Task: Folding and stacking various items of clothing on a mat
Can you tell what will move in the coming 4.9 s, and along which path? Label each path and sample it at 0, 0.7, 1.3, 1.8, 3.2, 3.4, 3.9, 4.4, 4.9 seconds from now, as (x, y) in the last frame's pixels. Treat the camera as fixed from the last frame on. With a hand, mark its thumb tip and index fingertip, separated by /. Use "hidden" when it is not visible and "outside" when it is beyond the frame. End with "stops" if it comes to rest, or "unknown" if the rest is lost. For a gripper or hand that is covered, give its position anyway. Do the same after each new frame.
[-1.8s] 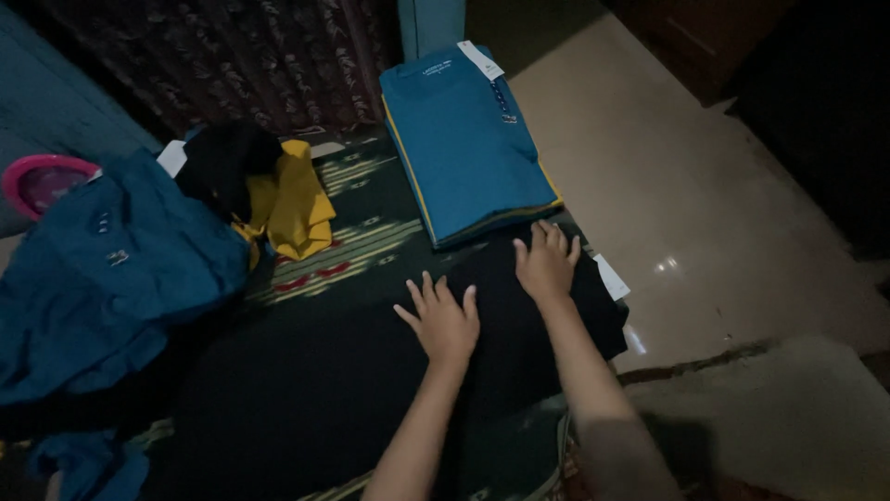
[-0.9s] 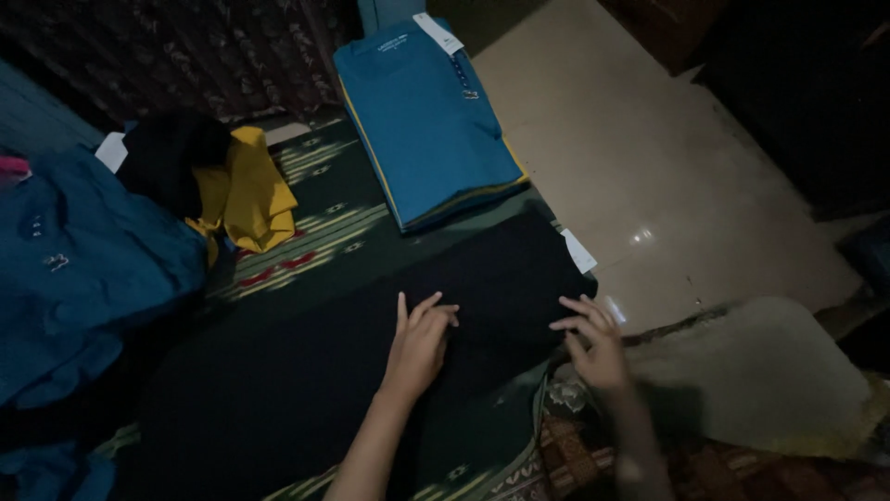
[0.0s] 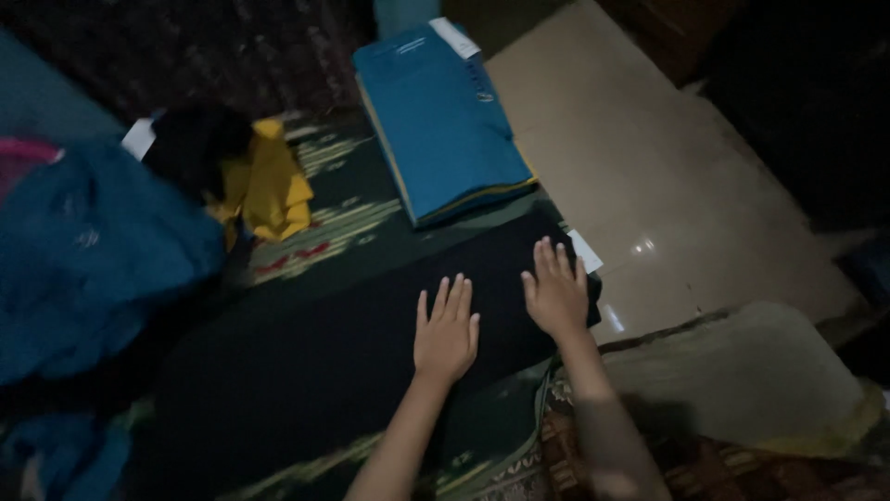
black H&M t-shirt: (378, 355) (378, 355) (361, 365) (341, 377) (464, 310) (487, 300) (488, 299) (486, 303) (487, 292)
left hand: (475, 316)/(466, 284) (225, 383)/(194, 358) (210, 404)/(166, 413) (191, 424)/(174, 421) (211, 410)/(216, 405) (218, 408)/(221, 404) (217, 411)/(221, 409) (270, 404)/(267, 388) (428, 402)/(412, 378)
right hand: (524, 273)/(539, 246) (528, 264)/(539, 237) (386, 333)/(367, 313) (215, 412)/(213, 385) (536, 282)/(514, 251) (569, 275)/(547, 248) (577, 263)/(551, 238) (457, 276)/(450, 257) (371, 270)/(394, 269)

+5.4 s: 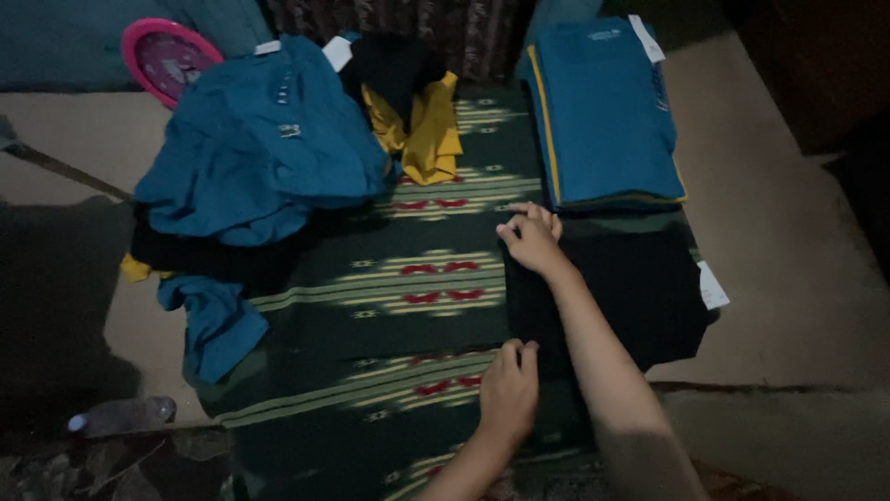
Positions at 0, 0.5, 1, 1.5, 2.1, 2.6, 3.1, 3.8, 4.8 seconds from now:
black H&M t-shirt: (605, 301) (491, 296) stops
left hand: (525, 367)/(526, 344) (391, 392)/(395, 367) (394, 401)/(393, 379) (414, 267)/(400, 242) (416, 263)/(395, 238) (415, 266)/(404, 236) (402, 264)/(389, 235) (394, 262)/(384, 235) (439, 312)/(423, 282)
right hand: (499, 230)/(507, 239) (378, 254)/(380, 236) (360, 297)/(366, 257) (408, 274)/(402, 244) (519, 242)/(523, 213) (468, 265)/(475, 229) (506, 253)/(518, 224) (476, 251)/(484, 220) (454, 319)/(452, 277)

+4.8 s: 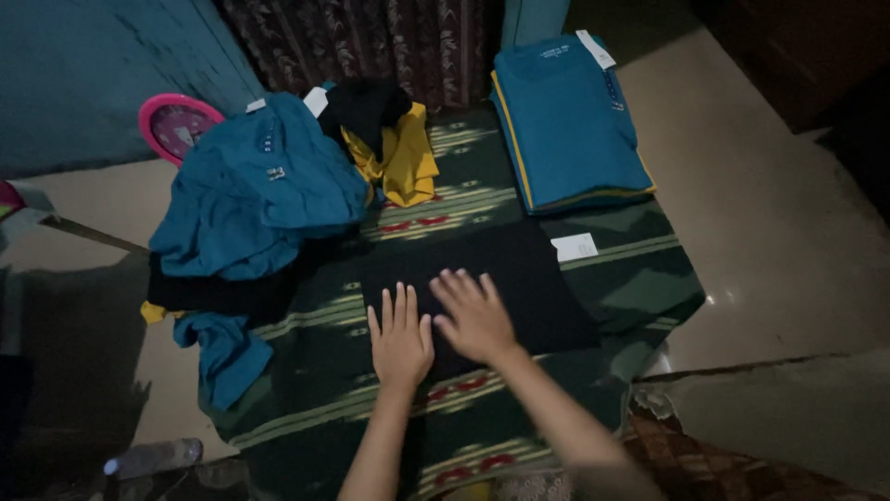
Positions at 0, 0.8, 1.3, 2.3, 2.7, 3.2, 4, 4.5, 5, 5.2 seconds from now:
black H&M t-shirt: (476, 298) (476, 298) (476, 298) (476, 298) (476, 298) (485, 320) (485, 313) (478, 305) stops
left hand: (426, 316)/(411, 290) (436, 377)/(413, 323) (390, 387)/(394, 340) (383, 382)/(393, 340) (385, 382)/(397, 340) (368, 352)/(369, 341) (363, 279)/(366, 275) (402, 288)/(393, 258) stops
right hand: (441, 321)/(436, 282) (514, 296)/(520, 261) (469, 337)/(469, 289) (535, 331)/(503, 305) (579, 330)/(544, 300) (596, 288)/(586, 274) (556, 226)/(555, 219) (417, 282)/(405, 257) (458, 254)/(471, 226) (480, 243)/(497, 219)

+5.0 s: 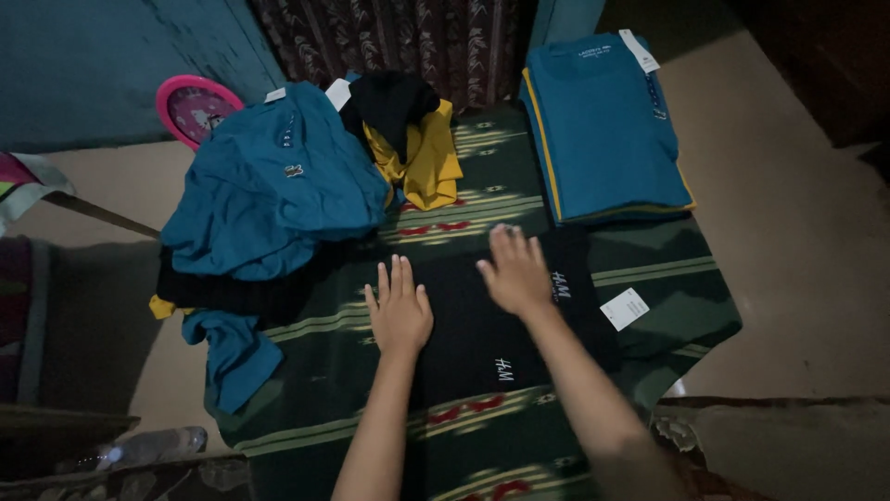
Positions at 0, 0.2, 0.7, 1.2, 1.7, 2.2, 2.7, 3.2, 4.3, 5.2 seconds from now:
left hand: (420, 287)/(405, 261) (420, 288)/(405, 262) (420, 288)/(405, 262) (415, 285)/(405, 263) (426, 284)/(406, 262) (461, 300)/(442, 273) (410, 309)/(398, 278) (422, 319)/(413, 293) (413, 407)/(409, 366) (410, 407)/(427, 359)
right hand: (480, 263)/(494, 234) (503, 253)/(522, 229) (519, 256)/(542, 234) (441, 298)/(450, 264) (532, 260)/(565, 239) (533, 260)/(564, 238) (449, 326)/(456, 288) (551, 328)/(561, 291) (429, 390)/(405, 356) (614, 356)/(588, 310)

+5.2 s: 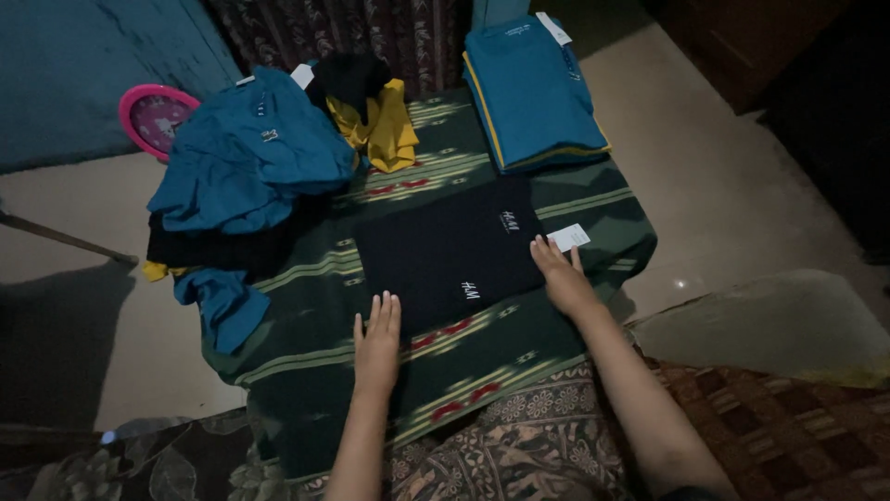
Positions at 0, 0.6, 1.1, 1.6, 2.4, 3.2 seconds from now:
left hand: (384, 343)/(396, 298) (388, 339)/(397, 298) (392, 338)/(397, 297) (394, 336)/(398, 296) (390, 336)/(397, 295) (403, 324)/(403, 316)
right hand: (556, 280)/(531, 244) (568, 264)/(553, 234) (571, 256)/(568, 243) (530, 256)/(535, 239) (507, 258)/(530, 235) (506, 330)/(506, 312)

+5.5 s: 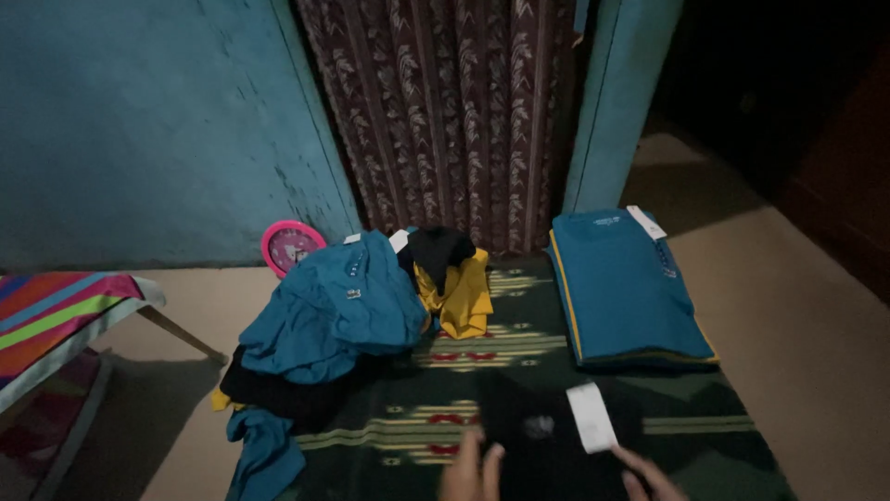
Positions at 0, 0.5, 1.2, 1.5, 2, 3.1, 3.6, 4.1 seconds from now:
black H&M t-shirt: (559, 466) (495, 417) (503, 425) stops
left hand: (495, 449)/(483, 435) (465, 393)/(436, 367) (485, 359)/(466, 339) (490, 363)/(478, 335) (492, 374)/(483, 346) (468, 454)/(451, 423) outside/(474, 477) outside/(504, 485)
right hand: (621, 466)/(607, 436) (527, 391)/(535, 362) (512, 362)/(520, 340) (512, 362)/(521, 340) (507, 363)/(531, 337) (506, 480)/(509, 434) outside/(514, 475) outside/(511, 482)

